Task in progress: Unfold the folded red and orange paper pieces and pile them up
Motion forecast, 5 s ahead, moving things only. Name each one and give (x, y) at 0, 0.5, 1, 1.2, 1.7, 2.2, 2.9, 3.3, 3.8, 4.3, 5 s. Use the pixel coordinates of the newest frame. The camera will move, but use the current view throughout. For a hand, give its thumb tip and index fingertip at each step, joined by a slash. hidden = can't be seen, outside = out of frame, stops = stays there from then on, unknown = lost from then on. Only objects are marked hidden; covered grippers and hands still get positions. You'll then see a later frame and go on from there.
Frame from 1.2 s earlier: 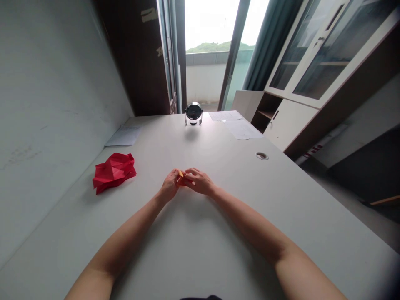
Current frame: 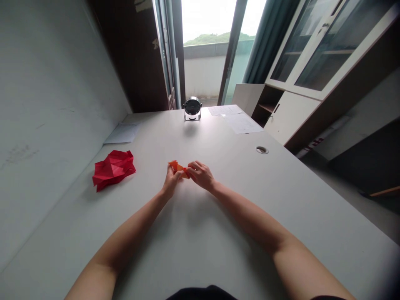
left hand: (183, 171)/(177, 162) (181, 169)/(181, 165) (181, 168)/(185, 168) (180, 166)/(186, 168) (183, 169)/(188, 171) (181, 169)/(185, 170) (176, 165)/(179, 166) (173, 164)/(176, 165) (170, 164)/(173, 164) (169, 164)/(172, 163) (171, 165)/(174, 169)
right hand: (187, 173)/(187, 174) (186, 174)/(186, 175) (188, 171)/(188, 173) (187, 172)/(188, 174) (189, 171)/(187, 170) (191, 167)/(190, 168) (193, 165)/(195, 163) (193, 167)/(192, 166) (188, 171)/(189, 172) (199, 161)/(199, 164) (185, 172)/(188, 161)

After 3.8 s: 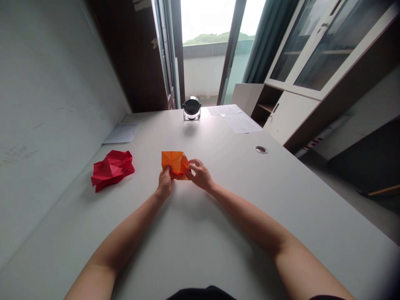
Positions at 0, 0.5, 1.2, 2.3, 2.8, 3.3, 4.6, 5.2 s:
right hand: (187, 171)/(188, 172) (198, 161)/(198, 164) (184, 172)/(187, 161) (185, 170)/(183, 170) (181, 182)/(179, 173) (183, 180)/(180, 172) (189, 167)/(184, 167) (194, 163)/(191, 164)

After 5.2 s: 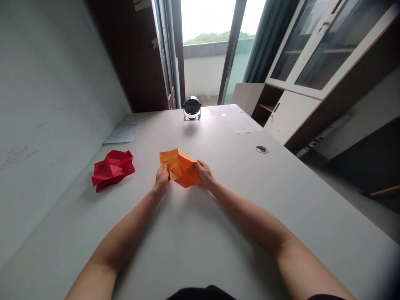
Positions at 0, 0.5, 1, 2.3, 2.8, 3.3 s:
orange origami paper: (181, 167) (187, 163) (186, 165) (184, 171) (143, 158) (114, 168)
left hand: (166, 163)/(169, 164) (170, 164)/(169, 170) (181, 169)/(176, 164) (172, 171)/(175, 162) (124, 158)/(125, 152) (93, 164)/(94, 164)
right hand: (194, 162)/(191, 164) (200, 159)/(198, 164) (197, 160)/(195, 165) (196, 160)/(194, 168) (196, 158)/(195, 167) (190, 164)/(191, 172)

